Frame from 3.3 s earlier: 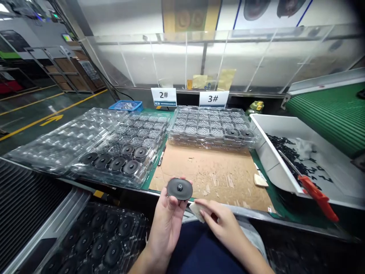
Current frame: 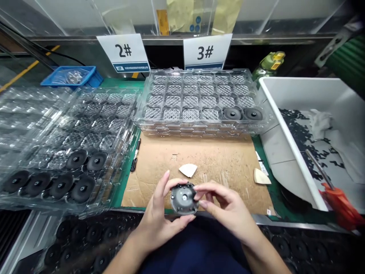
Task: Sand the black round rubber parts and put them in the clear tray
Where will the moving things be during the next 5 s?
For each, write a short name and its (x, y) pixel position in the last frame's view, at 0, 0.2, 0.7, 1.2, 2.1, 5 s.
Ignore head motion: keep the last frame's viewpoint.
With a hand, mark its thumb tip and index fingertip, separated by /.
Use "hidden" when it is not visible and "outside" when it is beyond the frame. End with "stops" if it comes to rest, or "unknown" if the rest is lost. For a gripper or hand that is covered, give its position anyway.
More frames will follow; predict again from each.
black round rubber part: (184, 199) (186, 205) (200, 219) (230, 230) outside hidden
left hand: (188, 213)/(167, 172) (193, 223)/(173, 171) (205, 243)/(185, 177) (233, 247)/(218, 188) unknown
right hand: (201, 201)/(195, 189) (198, 211)/(191, 199) (211, 231)/(205, 217) (247, 252)/(242, 228) outside outside/(336, 187)

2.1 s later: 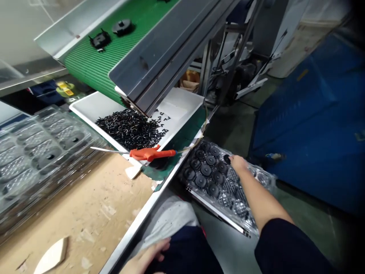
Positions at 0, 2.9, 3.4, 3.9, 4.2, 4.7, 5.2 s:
black round rubber part: (100, 40) (100, 40) (100, 48) (60, 97) outside outside outside
right hand: (228, 159)/(231, 158) (71, 177)/(75, 177) (73, 46)/(74, 36) (28, 115)/(36, 117) outside outside outside

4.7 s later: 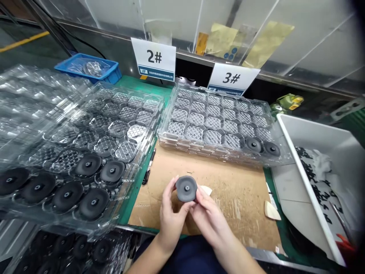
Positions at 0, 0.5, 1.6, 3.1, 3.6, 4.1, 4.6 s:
black round rubber part: (186, 189) (195, 188) (204, 195) hidden (246, 202) (241, 197) (247, 210)
white wedge-shaped sanding sponge: (206, 191) (206, 191) (214, 182) (249, 189) (247, 192) (227, 208) (237, 185)
left hand: (189, 201)/(173, 181) (185, 200)/(181, 179) (193, 200)/(192, 184) unknown
right hand: (197, 189)/(191, 181) (200, 193)/(193, 207) (215, 191)/(208, 181) (267, 201)/(252, 194) (249, 199)/(242, 184) (240, 216)/(226, 202) (249, 189)/(235, 179)

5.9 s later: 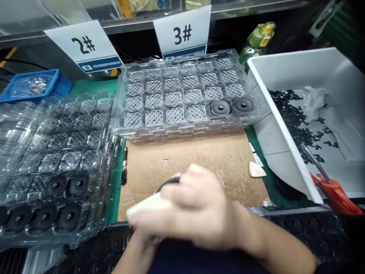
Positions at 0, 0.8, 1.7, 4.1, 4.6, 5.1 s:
black round rubber part: hidden (150, 184) (163, 200) (165, 223) outside outside
white wedge-shaped sanding sponge: (145, 207) (130, 195) (196, 166) (177, 240) outside (190, 238)
right hand: (177, 196)/(151, 198) (142, 210)/(126, 193) (203, 170)/(192, 159) (204, 249)/(176, 236) unknown

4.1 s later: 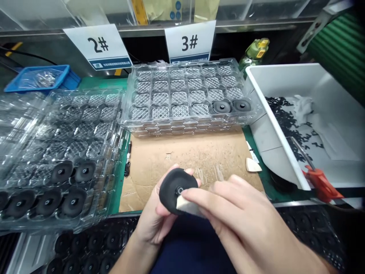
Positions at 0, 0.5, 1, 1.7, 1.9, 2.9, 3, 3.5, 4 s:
black round rubber part: (179, 191) outside outside (173, 193) (171, 194) (184, 204) (189, 214) (180, 208) (192, 200)
white wedge-shaped sanding sponge: (188, 205) (167, 248) (198, 192) (198, 178) (176, 210) (158, 230) (186, 164) (189, 168) (189, 168)
left hand: (172, 202)/(176, 170) (196, 260)/(219, 262) outside/(160, 252) (163, 199)/(169, 174) (172, 202)/(172, 180) (182, 213)/(189, 197) (178, 219)/(190, 193) (161, 211)/(176, 180) (197, 214)/(169, 175)
right hand: (213, 208)/(190, 197) outside (208, 214)/(188, 210) (201, 184)/(191, 177) (177, 218)/(159, 209) (186, 222)/(164, 221) (194, 174)/(182, 165) (200, 181)/(191, 176) (211, 196)/(207, 185)

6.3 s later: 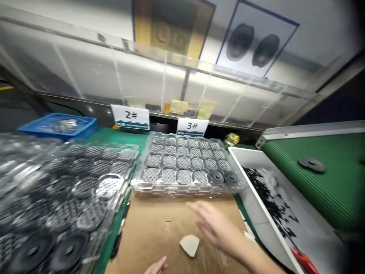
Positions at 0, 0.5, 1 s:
black round rubber part: (311, 164) (300, 178) (289, 190)
right hand: (205, 223)/(190, 208) (280, 160)/(291, 153) (268, 204)/(261, 182)

